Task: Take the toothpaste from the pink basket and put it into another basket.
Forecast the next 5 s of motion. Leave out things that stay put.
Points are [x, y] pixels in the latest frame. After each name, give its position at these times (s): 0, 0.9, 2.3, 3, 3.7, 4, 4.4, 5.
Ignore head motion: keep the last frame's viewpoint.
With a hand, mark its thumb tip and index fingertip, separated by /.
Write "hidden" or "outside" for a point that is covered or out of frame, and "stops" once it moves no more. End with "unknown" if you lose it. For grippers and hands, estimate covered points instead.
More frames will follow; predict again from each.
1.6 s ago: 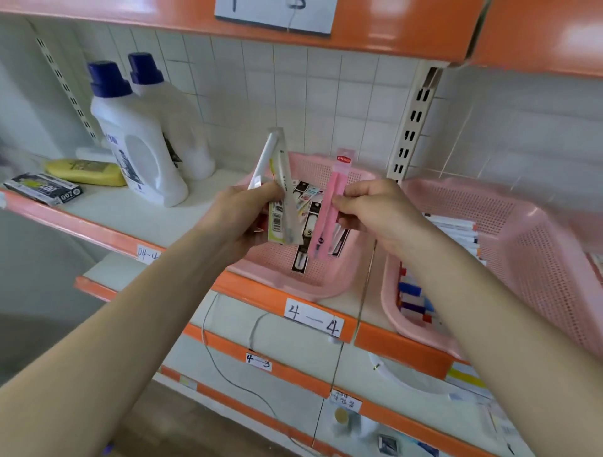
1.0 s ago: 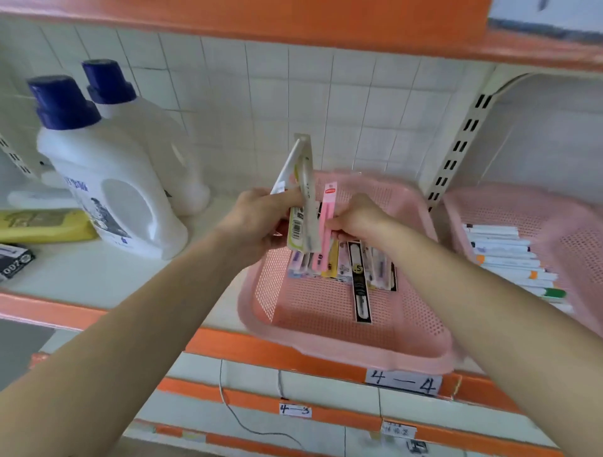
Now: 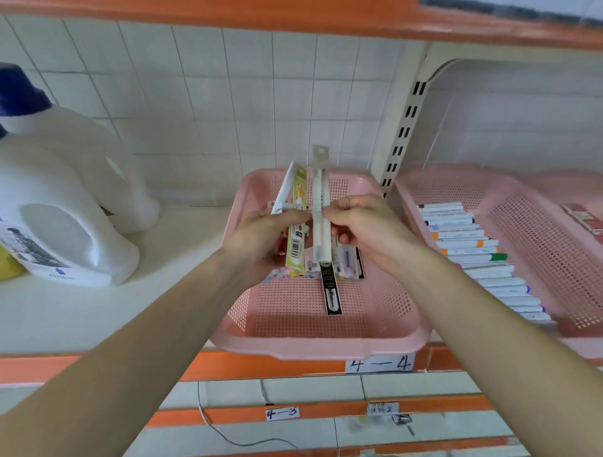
yellow-green pen refill pack: [298, 219] [303, 212] [302, 257] stops
white marker: [283, 191] [289, 188] [322, 185] outside outside outside outside outside
red and white eraser: hidden hidden [318, 221] outside outside outside stops
red and white eraser: hidden hidden [312, 245] outside outside outside outside outside
left hand: [311, 222]/[309, 222] [315, 205]/[318, 214] [327, 191]/[334, 228] outside outside outside outside outside
right hand: [322, 215]/[320, 216] [312, 205]/[309, 212] [330, 210]/[324, 213] outside outside outside outside outside

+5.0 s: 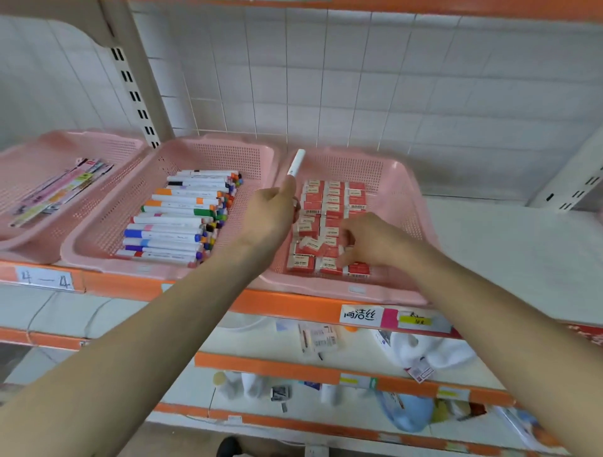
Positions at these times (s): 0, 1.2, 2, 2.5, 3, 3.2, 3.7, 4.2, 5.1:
white marker: [294, 169] [311, 167] [249, 195] [190, 211] [184, 225] hidden hidden hidden hidden
red and white eraser: [297, 207] [332, 207] [298, 187] hidden hidden hidden hidden hidden hidden
left hand: [289, 179]/[297, 204] [308, 179]/[323, 201] [236, 210]/[247, 201] [159, 209]/[173, 205] [158, 207]/[167, 208] [178, 208]/[190, 203] [350, 284]/[348, 258] outside outside
right hand: [337, 269]/[344, 250] [331, 216]/[327, 212] [287, 193]/[286, 175] [194, 211]/[209, 190] [191, 216]/[205, 187] [208, 213]/[226, 185] [437, 294]/[450, 249] outside outside

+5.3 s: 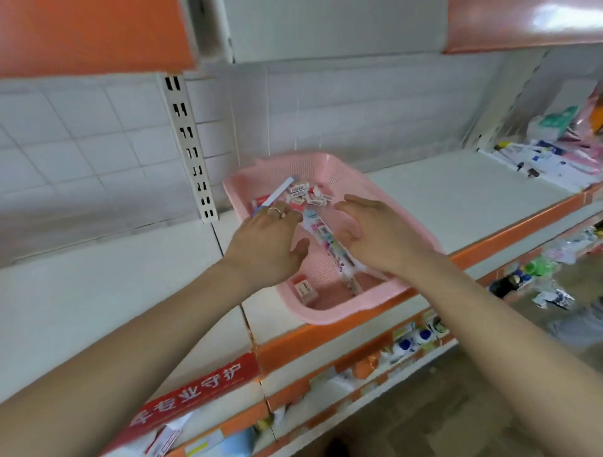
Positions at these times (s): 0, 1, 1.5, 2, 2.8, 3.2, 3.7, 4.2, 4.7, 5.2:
white marker with blue cap: [275, 195] [296, 206] [295, 193] [284, 178] [258, 182] [77, 272] outside hidden outside outside
light blue pen refill pack: [330, 243] [330, 243] [345, 241] [343, 227] [293, 208] [172, 294] outside outside outside outside
red and white eraser: hidden hidden hidden hidden [296, 193] [157, 288] outside outside outside outside
red and white eraser: hidden hidden hidden hidden [283, 171] [141, 264] outside outside outside outside
left hand: [303, 243]/[297, 218] [291, 221]/[268, 203] [295, 205]/[286, 212] [287, 188]/[288, 199] [286, 193]/[290, 208] [145, 279]/[147, 299] outside outside outside outside
right hand: [339, 232]/[332, 206] [318, 213]/[314, 202] [328, 229]/[333, 223] [320, 213]/[322, 212] [275, 184]/[265, 183] [137, 259]/[131, 272] outside outside outside outside

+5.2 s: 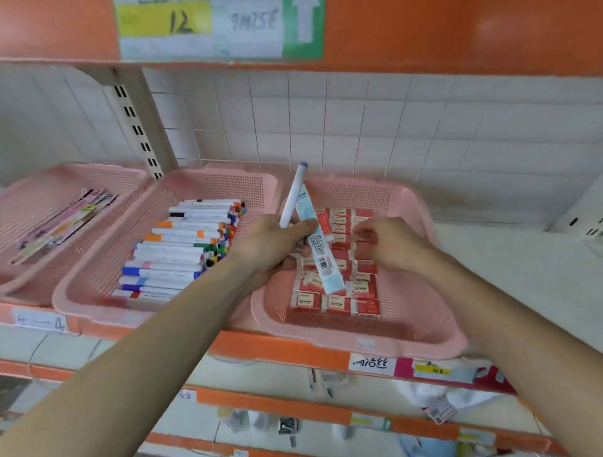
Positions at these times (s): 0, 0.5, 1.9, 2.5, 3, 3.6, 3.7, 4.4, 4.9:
white marker with blue cap: [292, 198] [299, 202] [263, 224] [21, 204] outside outside outside [153, 239] hidden
light blue pen refill pack: [318, 240] [322, 254] [319, 253] [111, 222] [45, 215] [75, 231] stops
red and white eraser: [324, 225] [344, 239] hidden hidden hidden hidden hidden hidden hidden
red and white eraser: hidden hidden hidden [49, 250] outside outside outside [56, 217] [119, 220]
red and white eraser: hidden hidden hidden hidden hidden outside outside [56, 230] [125, 241]
left hand: [315, 224]/[312, 232] [317, 233]/[312, 239] [291, 237]/[294, 259] [40, 203]/[57, 238] outside outside outside [52, 222]/[68, 206] [122, 228]/[134, 218]
right hand: [353, 251]/[348, 234] [338, 244]/[346, 241] [316, 258]/[324, 265] [112, 242]/[87, 237] [31, 224]/[22, 212] [33, 193]/[33, 181] [35, 196]/[16, 171] [163, 245]/[172, 233] [120, 240]/[138, 221]

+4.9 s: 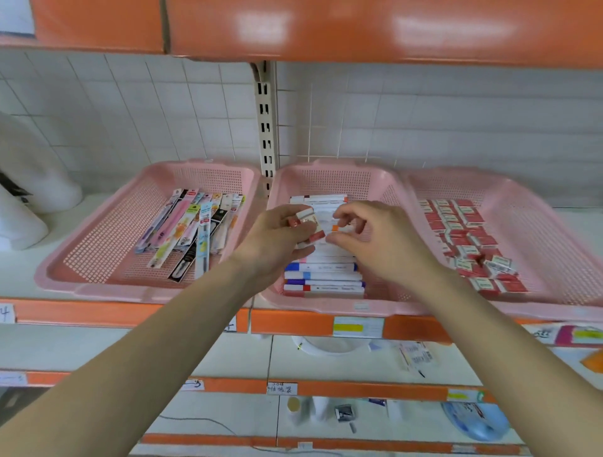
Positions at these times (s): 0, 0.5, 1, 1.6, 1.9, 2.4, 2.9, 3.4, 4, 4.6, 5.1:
red and white eraser: [303, 218] [421, 225] [465, 255] hidden hidden hidden hidden hidden hidden hidden hidden
red and white eraser: [312, 237] [381, 250] [403, 241] [423, 238] [443, 234] [471, 244] hidden hidden hidden hidden hidden
left hand: [313, 225]/[314, 215] [386, 246]/[393, 229] [407, 254]/[399, 229] [429, 249]/[422, 233] [436, 236]/[431, 225] [436, 240]/[432, 221] [530, 253]/[474, 235] outside/[571, 241] outside outside outside
right hand: [326, 236]/[332, 217] [419, 236]/[421, 221] [454, 263]/[468, 257] [430, 252]/[431, 237] [448, 246]/[451, 237] [474, 249]/[477, 243] [529, 252]/[513, 236] outside outside outside outside

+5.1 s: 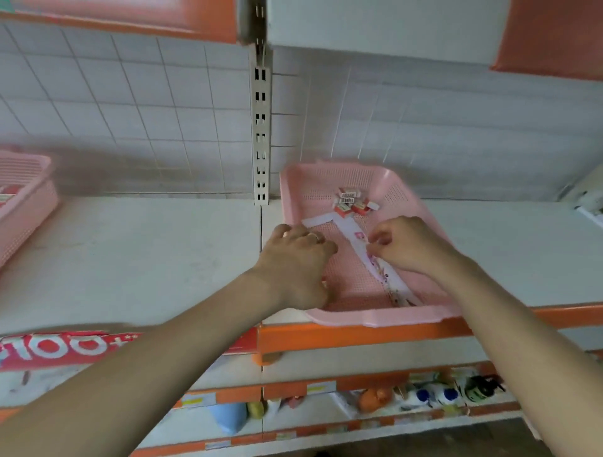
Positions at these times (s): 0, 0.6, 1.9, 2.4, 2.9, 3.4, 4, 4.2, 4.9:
pink and white patterned refill pack: [380, 269] [387, 254] [396, 220] [394, 197] [337, 198] [55, 268] outside outside outside
handful of red and white erasers: [351, 202] [351, 202] [356, 199] [350, 186] [297, 186] outside outside outside outside
left hand: [332, 289]/[331, 250] [356, 273]/[336, 257] [355, 206]/[340, 198] [352, 191]/[346, 193] [306, 170]/[307, 190] outside outside outside outside
right hand: [367, 251]/[368, 244] [384, 239]/[385, 237] [365, 199]/[371, 204] [364, 185]/[370, 189] [307, 176]/[316, 197] [30, 230]/[18, 251] outside outside outside

